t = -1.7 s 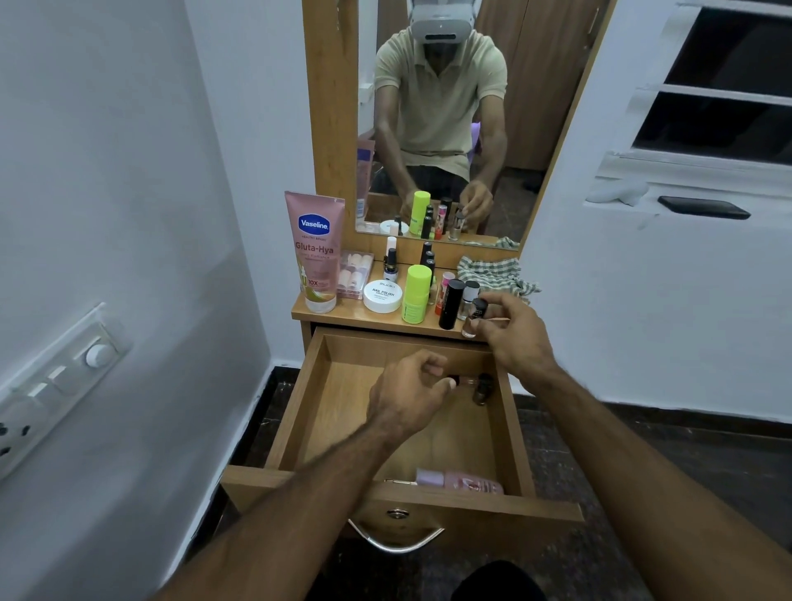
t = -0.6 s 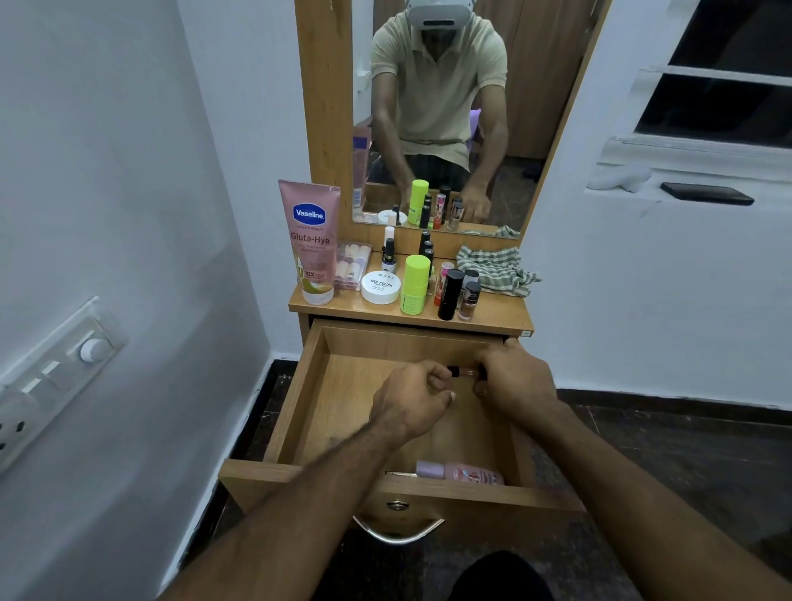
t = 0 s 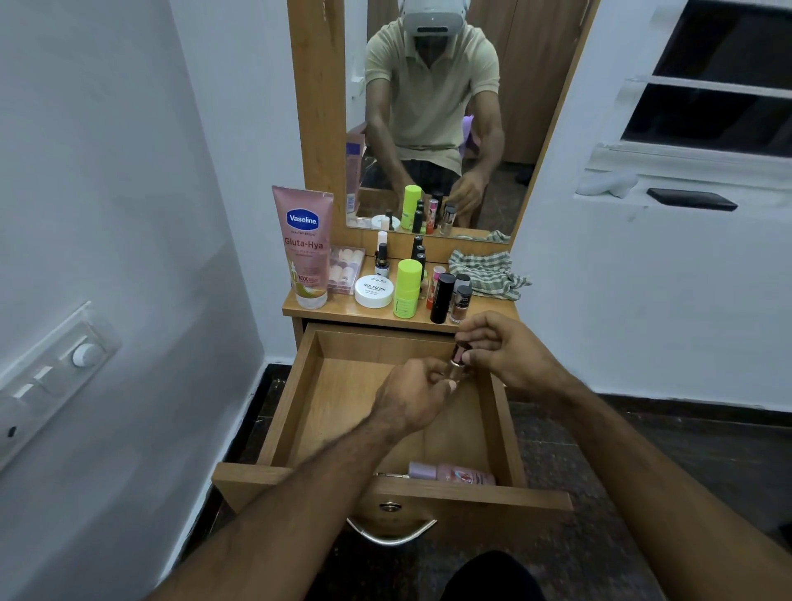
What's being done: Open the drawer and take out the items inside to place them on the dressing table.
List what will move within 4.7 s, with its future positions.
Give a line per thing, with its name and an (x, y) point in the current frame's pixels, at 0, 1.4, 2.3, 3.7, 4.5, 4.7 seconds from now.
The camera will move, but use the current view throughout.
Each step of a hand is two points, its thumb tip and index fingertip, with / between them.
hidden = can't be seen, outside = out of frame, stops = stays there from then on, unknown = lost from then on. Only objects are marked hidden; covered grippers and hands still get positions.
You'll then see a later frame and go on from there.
small dark glass bottle: (458, 362) (461, 290) stops
slim peach bottle with black cap: (453, 374) (453, 374) (429, 381) (478, 308) stops
left hand: (452, 381)/(454, 371) (438, 395)/(435, 380) (410, 397)/(412, 379) (435, 439)/(439, 431) (439, 472)/(436, 460) (437, 474)/(434, 469)
right hand: (463, 359)/(460, 331) (492, 309)/(499, 294) (435, 382)/(429, 385) (483, 316)/(490, 299) (482, 319)/(493, 305) (489, 330)/(493, 324)

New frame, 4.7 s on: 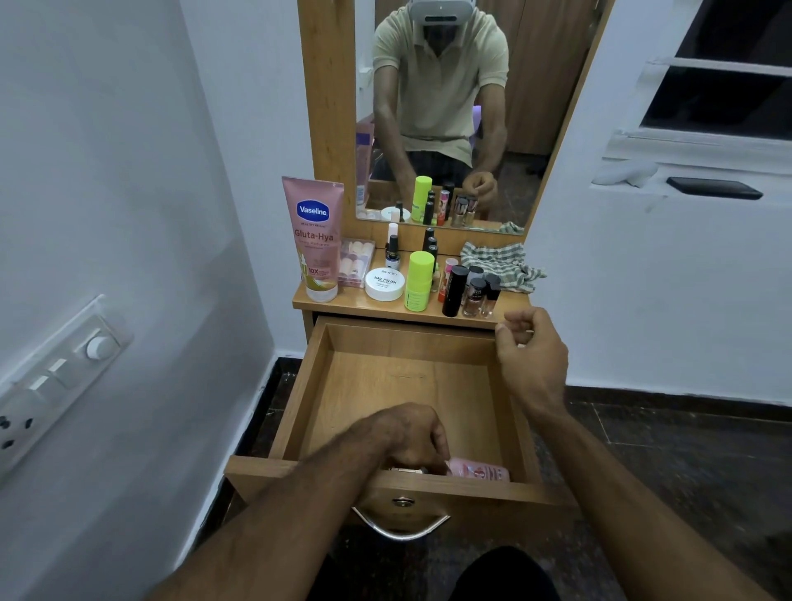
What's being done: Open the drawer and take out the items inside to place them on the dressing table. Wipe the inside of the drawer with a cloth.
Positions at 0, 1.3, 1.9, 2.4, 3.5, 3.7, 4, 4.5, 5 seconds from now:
pink bottle with pale cap: (470, 470) (360, 262) (355, 262) (354, 312) (354, 268) stops
green and white checked cloth: (500, 264) (500, 264) (500, 264) (500, 264) (500, 264) (500, 264) (500, 264) (498, 262) (531, 280)
left hand: (450, 469)/(446, 464) (348, 335)/(339, 321) (343, 345)/(336, 330) (340, 326)/(328, 274) (336, 326)/(323, 308) (340, 329)/(329, 309) (403, 338)/(402, 320) (484, 330)/(484, 312) (483, 335)/(489, 337)
right hand: (503, 323)/(508, 317) (363, 265)/(367, 225) (353, 261)/(364, 232) (342, 316)/(361, 289) (358, 274)/(368, 246) (359, 277)/(375, 237) (465, 293)/(469, 286) (514, 299)/(502, 268) (540, 312)/(542, 304)

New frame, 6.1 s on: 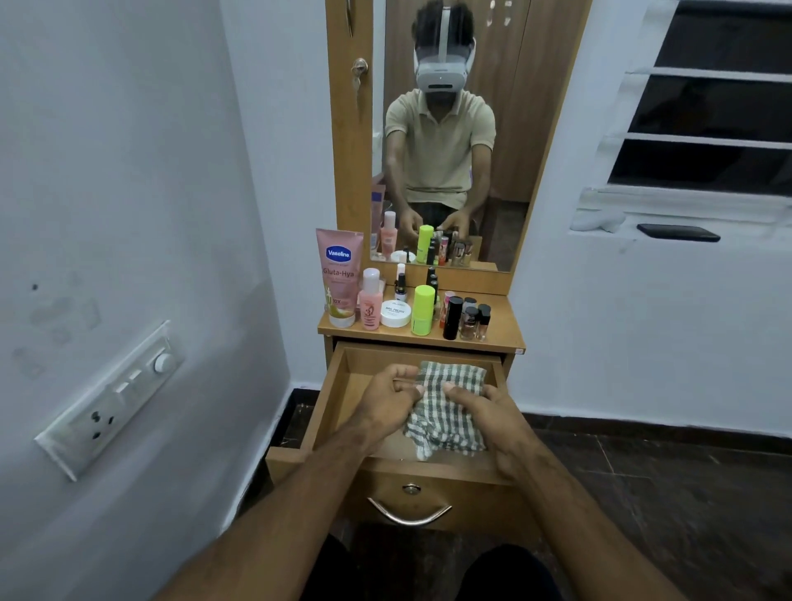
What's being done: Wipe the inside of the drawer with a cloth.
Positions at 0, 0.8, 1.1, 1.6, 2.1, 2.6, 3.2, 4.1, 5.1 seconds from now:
green and white checked cloth: (447, 406) (424, 394) (379, 387) (353, 388) (351, 404) (352, 398) (334, 445) (365, 450) (375, 387)
left hand: (420, 388)/(419, 376) (346, 367)/(356, 352) (330, 369)/(337, 354) (332, 372)/(336, 353) (333, 372)/(336, 355) (333, 370)/(333, 354) (334, 370)/(330, 356) (330, 374)/(330, 359) (336, 382)/(333, 354)
right hand: (443, 391)/(455, 389) (433, 408)/(432, 396) (391, 404)/(376, 384) (360, 410)/(348, 379) (360, 416)/(346, 388) (356, 403)/(343, 390) (342, 459)/(319, 463) (375, 462)/(352, 469) (371, 389)/(372, 380)

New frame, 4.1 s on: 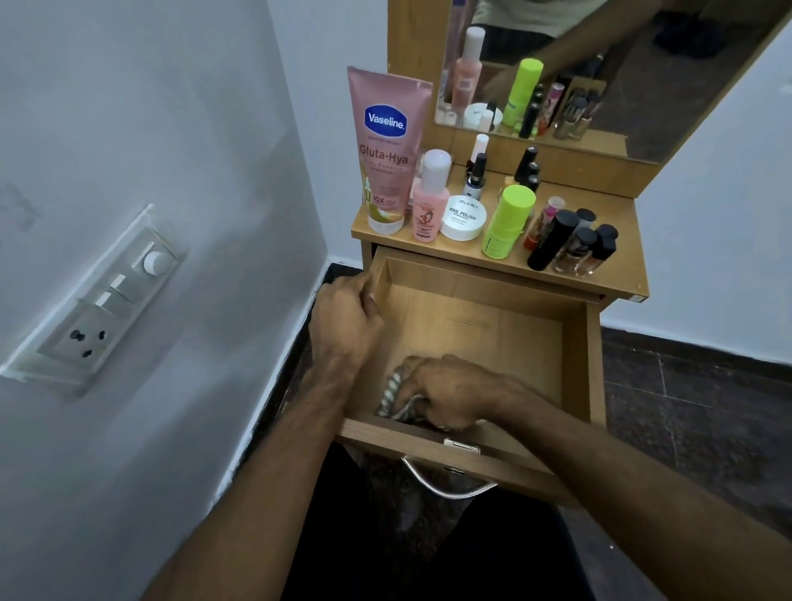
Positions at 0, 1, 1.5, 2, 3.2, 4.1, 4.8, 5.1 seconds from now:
green and white checked cloth: (401, 394) (421, 310) (400, 304) (418, 300) (500, 336) (527, 318) (526, 319) (518, 365)
left hand: (364, 294)/(366, 271) (371, 304)/(370, 264) (375, 301)/(374, 266) (373, 313)/(372, 269) (451, 325)/(458, 272) (471, 332)/(477, 261) (462, 340)/(475, 263) (462, 338)/(476, 262)
right hand: (412, 409)/(384, 412) (415, 316)/(417, 299) (389, 342)/(389, 301) (404, 322)/(416, 297) (484, 371)/(494, 345) (505, 350)/(524, 314) (515, 351)/(523, 322) (521, 372)/(521, 347)

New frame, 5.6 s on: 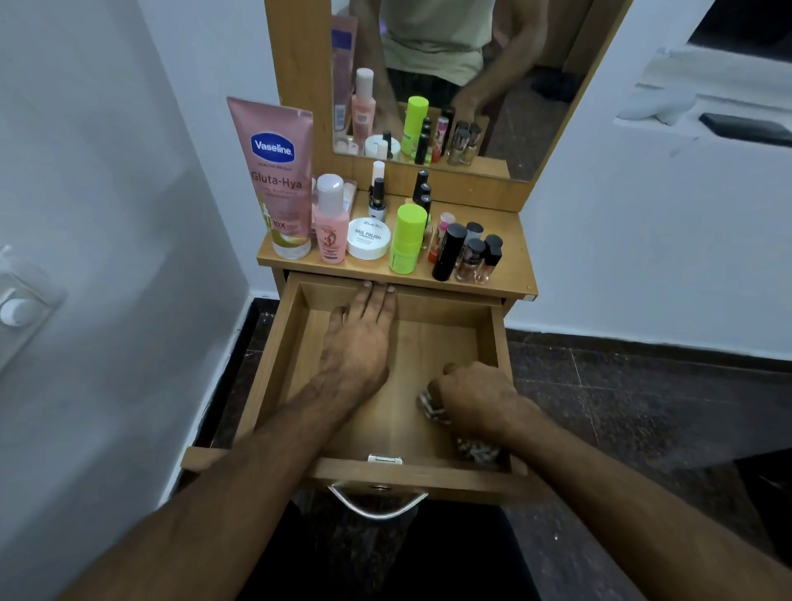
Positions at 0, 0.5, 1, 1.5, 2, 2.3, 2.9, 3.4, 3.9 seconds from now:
green and white checked cloth: (455, 427) (467, 401) (425, 440) (456, 446) (491, 374) (491, 377) (489, 383) stops
left hand: (378, 352)/(385, 280) (379, 347)/(387, 278) (377, 350)/(386, 282) (406, 360)/(421, 295) (405, 356)/(419, 292) (397, 353)/(418, 293) (400, 351)/(417, 294) stops
right hand: (443, 403)/(441, 391) (459, 384)/(428, 382) (451, 441)/(412, 447) (466, 442)/(438, 455) (455, 433)/(447, 418) (478, 438)/(464, 419) (460, 443)/(450, 424) (443, 436)/(450, 418) (450, 433)/(453, 414)

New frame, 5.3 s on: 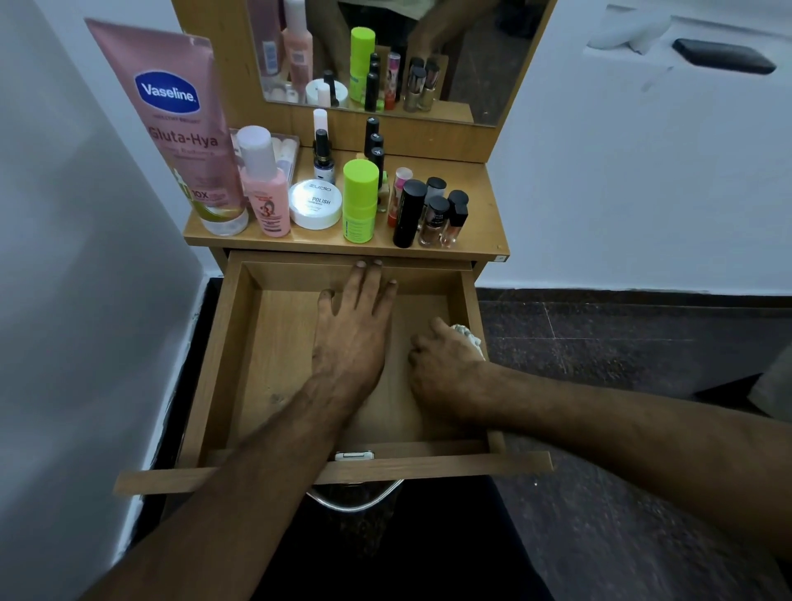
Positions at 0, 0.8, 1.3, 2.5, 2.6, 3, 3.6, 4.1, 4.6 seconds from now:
green and white checked cloth: (467, 338) (471, 315) (463, 310) (457, 299) (461, 292) (460, 296) (460, 327) (472, 314) (487, 298)
left hand: (373, 326)/(389, 272) (373, 327)/(385, 273) (370, 328)/(382, 272) (371, 321)/(380, 272) (370, 321)/(379, 273) (370, 320)/(377, 274) (370, 316)/(374, 292) (359, 327)/(375, 282) (373, 349)/(380, 279)
right hand: (429, 394)/(428, 375) (424, 363)/(427, 341) (424, 366)/(426, 347) (432, 354)/(431, 321) (434, 344)/(433, 312) (423, 339)/(422, 306) (424, 370)/(428, 344) (469, 314)/(484, 320) (417, 315)/(431, 311)

